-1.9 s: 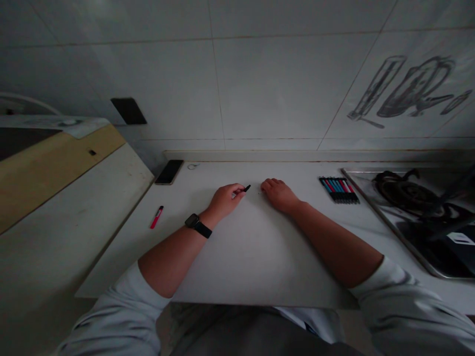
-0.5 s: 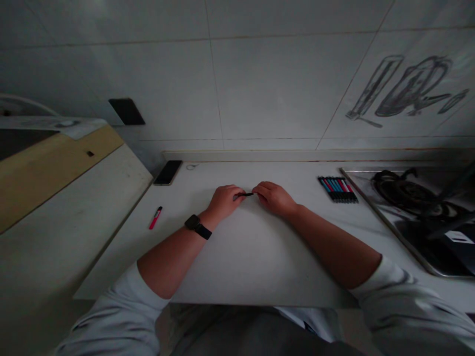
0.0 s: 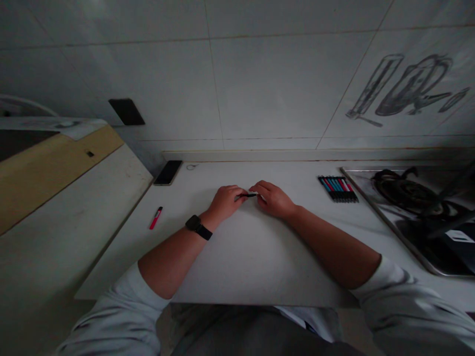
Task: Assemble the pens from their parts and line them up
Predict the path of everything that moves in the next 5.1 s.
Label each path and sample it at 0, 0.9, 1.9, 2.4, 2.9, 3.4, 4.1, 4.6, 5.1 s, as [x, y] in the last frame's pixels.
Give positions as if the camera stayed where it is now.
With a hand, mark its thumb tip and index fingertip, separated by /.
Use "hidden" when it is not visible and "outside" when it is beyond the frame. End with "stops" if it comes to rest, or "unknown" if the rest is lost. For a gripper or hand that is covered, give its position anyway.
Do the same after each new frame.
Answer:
red pen barrel: [156, 218] [156, 218] [159, 215] [234, 199] [242, 197] [264, 178] [264, 183] [262, 184] [255, 189]
black pen grip section: [248, 196] [240, 194] [240, 194] [240, 194] [240, 194] [241, 194] [232, 185] [235, 187] [240, 191]
thin white pen refill: [258, 195] [252, 194] [250, 194] [250, 194] [250, 194] [251, 194] [244, 181] [246, 185] hidden
left hand: [247, 198]/[249, 196] [236, 195]/[237, 194] [170, 212]/[164, 211] [236, 202]/[241, 200] [241, 200]/[243, 192] [239, 195]/[239, 185] [231, 188]/[231, 187] [234, 190]/[234, 189] [238, 193]/[238, 191]
right hand: [261, 197]/[249, 192] [261, 189]/[259, 184] [260, 187]/[258, 183] [251, 199]/[248, 196] [253, 202]/[248, 199] [259, 185]/[258, 187] [267, 185]/[263, 184] [266, 186]/[261, 185] [261, 190]/[255, 188]

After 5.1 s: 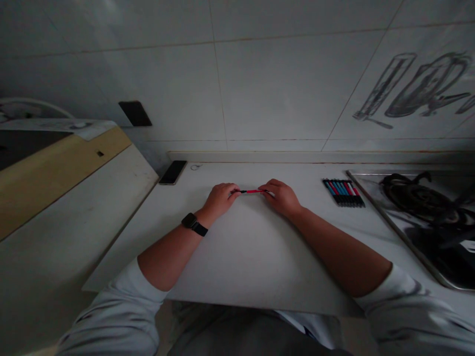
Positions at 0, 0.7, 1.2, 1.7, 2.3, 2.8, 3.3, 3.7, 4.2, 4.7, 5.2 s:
red pen barrel: [256, 191] [254, 196] [247, 195] [252, 193] [253, 194] [255, 188] [254, 189] [255, 190] [256, 188] [257, 185] [274, 180]
black pen grip section: [242, 192] [238, 196] [235, 196] [237, 196] [237, 196] [242, 189] [241, 191] [241, 190] [242, 189] [242, 190] [271, 195]
right hand: [263, 192]/[257, 190] [259, 196]/[256, 195] [249, 205]/[244, 199] [288, 240]/[278, 221] [259, 195]/[257, 194] [262, 190]/[259, 189] [263, 190]/[260, 189] [263, 190]/[259, 189] [264, 189]/[260, 188] [261, 187]/[263, 189] [275, 172]/[279, 166]

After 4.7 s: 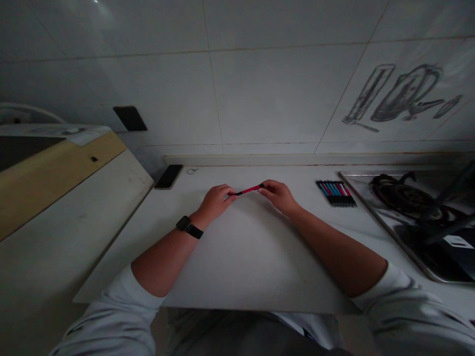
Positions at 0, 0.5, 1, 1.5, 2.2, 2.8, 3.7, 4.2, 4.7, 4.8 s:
red pen barrel: [253, 188] [270, 182] [293, 170] [306, 166] [331, 154] [321, 186] [315, 191] [318, 192] stops
black pen grip section: [239, 193] [267, 197] [286, 184] [298, 178] [320, 168] [322, 197] [321, 202] stops
left hand: [237, 197]/[236, 196] [241, 199]/[243, 201] [238, 198]/[241, 200] [238, 198]/[241, 201] [239, 199]/[240, 204] stops
right hand: [257, 190]/[259, 191] [271, 175]/[274, 168] [295, 162]/[299, 159] [307, 157]/[313, 154] [335, 144]/[340, 142] [319, 177]/[319, 174] [311, 186]/[310, 183] [313, 186]/[311, 182] stops

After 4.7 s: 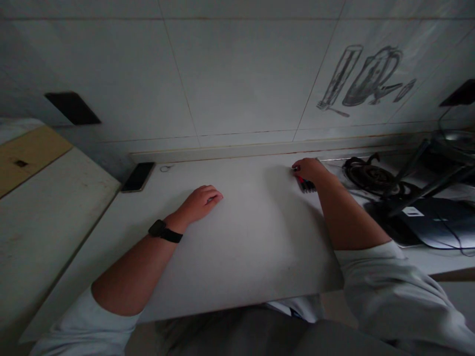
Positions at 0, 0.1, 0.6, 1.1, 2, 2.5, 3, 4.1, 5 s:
left hand: [222, 198]/[223, 200] [222, 198]/[223, 201] [221, 197]/[222, 201] [221, 198]/[222, 201] [227, 206]/[220, 212] [227, 203]/[220, 208] [225, 195]/[222, 203] [228, 200]/[227, 205] [230, 203]/[229, 207]
right hand: [295, 173]/[293, 169] [295, 173]/[294, 168] [299, 174]/[295, 168] [298, 164]/[295, 158] [242, 198]/[239, 192] [241, 202]/[237, 202] [246, 195]/[246, 201] [244, 201]/[244, 204] [245, 203]/[242, 204]

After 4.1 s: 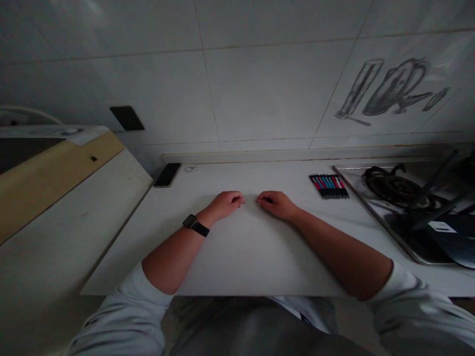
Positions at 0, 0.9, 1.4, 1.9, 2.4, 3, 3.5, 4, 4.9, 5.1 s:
bunch of colored pens: [330, 186] [330, 186] [330, 186] [325, 182] [323, 180] [291, 179] [251, 202] [248, 204] [250, 219] [248, 218]
left hand: [244, 200]/[242, 205] [246, 202]/[244, 207] [246, 203]/[245, 206] [246, 204]/[245, 207] [246, 204]/[246, 207] [249, 200]/[249, 199] [259, 211]/[260, 194] [259, 207]/[260, 200] [261, 210]/[256, 209] [257, 209]/[253, 205]
right hand: [259, 203]/[258, 205] [259, 204]/[256, 205] [299, 163]/[297, 155] unknown

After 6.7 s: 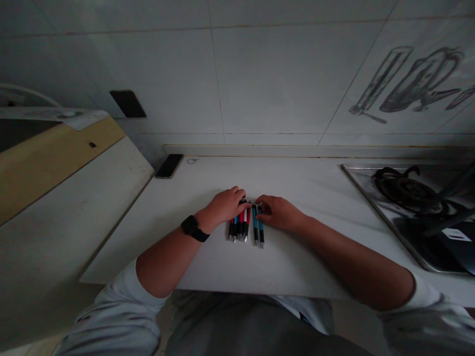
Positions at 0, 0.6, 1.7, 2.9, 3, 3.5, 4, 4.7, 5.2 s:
blue pen with black grip: [261, 225] [275, 220] stops
red pen with black grip: [231, 223] [228, 228] [229, 226] [228, 226] [228, 226] [216, 223] [230, 207] [242, 185] [232, 162]
left hand: [251, 206]/[245, 203] [254, 214]/[249, 206] [231, 216]/[230, 210] [229, 216]/[228, 211] [229, 216]/[228, 211] [220, 209]/[220, 206] [233, 195]/[231, 190] [231, 176]/[230, 173] [222, 171]/[223, 171]
right hand: [259, 217]/[256, 207] [264, 210]/[260, 204] stops

